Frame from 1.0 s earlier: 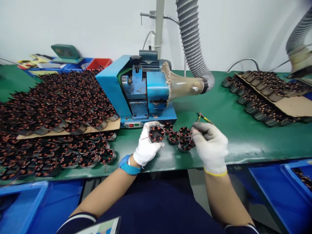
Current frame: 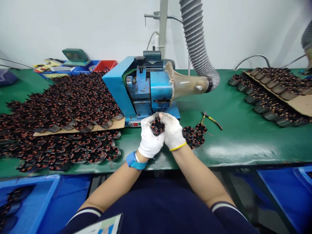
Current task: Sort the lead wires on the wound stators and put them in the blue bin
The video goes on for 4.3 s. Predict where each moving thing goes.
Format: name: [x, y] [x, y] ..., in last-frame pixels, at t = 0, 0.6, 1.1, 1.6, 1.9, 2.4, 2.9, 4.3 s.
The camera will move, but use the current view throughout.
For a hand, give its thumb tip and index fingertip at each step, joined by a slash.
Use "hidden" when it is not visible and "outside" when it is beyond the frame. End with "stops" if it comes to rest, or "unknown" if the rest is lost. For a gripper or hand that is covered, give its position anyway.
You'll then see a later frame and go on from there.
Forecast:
copper-wound black stator: [157, 127] [159, 114] [161, 114] [154, 124] [154, 123] [161, 112] [157, 123] [157, 115]
left hand: [164, 130]/[157, 116] [164, 119]/[156, 108] [165, 119]/[159, 107] [162, 126]/[153, 115] [161, 125]/[152, 115] [164, 116]/[159, 106] [161, 129]/[156, 114] [163, 118]/[153, 109]
right hand: [160, 115]/[159, 115] [160, 105]/[158, 106] unknown

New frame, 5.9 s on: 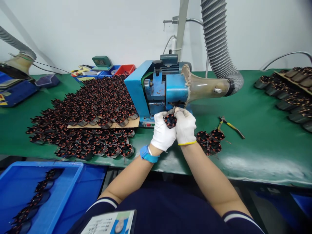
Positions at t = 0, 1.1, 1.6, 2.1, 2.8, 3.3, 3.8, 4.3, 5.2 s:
copper-wound black stator: [170, 120] [6, 166] [13, 151] hidden hidden hidden hidden hidden hidden
bunch of copper-wound stators: [112, 149] [112, 149] [112, 149] [112, 149] [108, 154] [110, 153] [140, 155] [183, 152] [213, 148]
left hand: [177, 124]/[166, 115] [30, 155]/[20, 153] [1, 147]/[0, 149] [47, 136]/[12, 126] [110, 167]/[103, 145] [109, 167]/[103, 138] [138, 170]/[134, 143] [185, 165]/[174, 139] [208, 168]/[192, 133]

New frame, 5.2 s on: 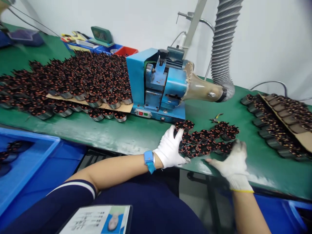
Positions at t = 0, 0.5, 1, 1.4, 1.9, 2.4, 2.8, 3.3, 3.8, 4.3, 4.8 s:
bunch of copper-wound stators: [196, 146] [208, 139] hidden hidden hidden hidden hidden hidden [201, 138] [201, 138] hidden
bunch of copper-wound stators: [39, 109] [39, 109] [39, 109] [39, 109] [16, 114] [22, 116] [23, 122] [35, 124] [73, 135] [140, 144] [201, 150]
left hand: [189, 163]/[181, 129] [200, 152]/[198, 125] [78, 130]/[35, 112] [20, 117]/outside [28, 127]/[3, 92] [26, 131]/[22, 95] [29, 134]/[28, 99] [42, 138]/[44, 116] [79, 149]/[78, 130] [145, 156]/[136, 140] [198, 164]/[188, 141]
right hand: [206, 157]/[237, 139] [211, 152]/[231, 133] [152, 166]/[152, 148] [67, 161]/[52, 141] [32, 132]/[23, 109] [28, 136]/[26, 113] [32, 139]/[30, 115] [52, 141]/[47, 118] [87, 149]/[85, 130] [151, 161]/[148, 140] [202, 164]/[203, 142]

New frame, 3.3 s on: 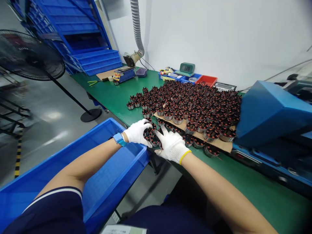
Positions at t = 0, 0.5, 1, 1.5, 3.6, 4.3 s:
bunch of copper-wound stators: [152, 135] [181, 158] [269, 214] outside hidden outside
copper-wound black stator: hidden hidden hidden hidden [276, 208] outside
left hand: [151, 147]/[153, 129] [181, 173]/[176, 150] outside/[242, 193] outside outside/[277, 199] outside
right hand: [157, 152]/[157, 132] [188, 177]/[185, 155] outside/[269, 207] outside unknown

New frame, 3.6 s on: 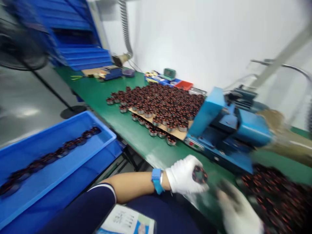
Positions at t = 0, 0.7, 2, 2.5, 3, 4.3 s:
copper-wound black stator: [199, 175] [236, 148] [231, 158] [225, 159] [224, 160] [228, 152]
left hand: [210, 192]/[202, 170] [239, 160]/[235, 141] [229, 160]/[236, 152] [231, 174]/[232, 153] [225, 164]/[227, 153] [230, 156]/[226, 144]

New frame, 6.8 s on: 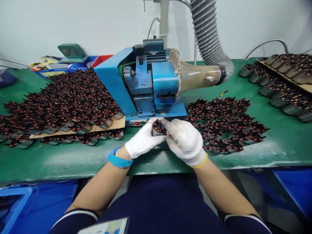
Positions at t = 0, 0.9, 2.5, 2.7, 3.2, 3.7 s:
copper-wound black stator: [159, 128] [154, 129] [158, 116] [153, 123] [153, 123] [158, 112]
left hand: [169, 135]/[166, 121] [165, 130]/[152, 121] [164, 121]/[157, 108] [163, 130]/[154, 116] [162, 126]/[151, 109] [162, 117]/[156, 102]
right hand: [169, 134]/[161, 120] [192, 112]/[187, 113] [165, 102]/[160, 104] [161, 112]/[156, 114] [161, 112]/[157, 111] [164, 99]/[162, 99]

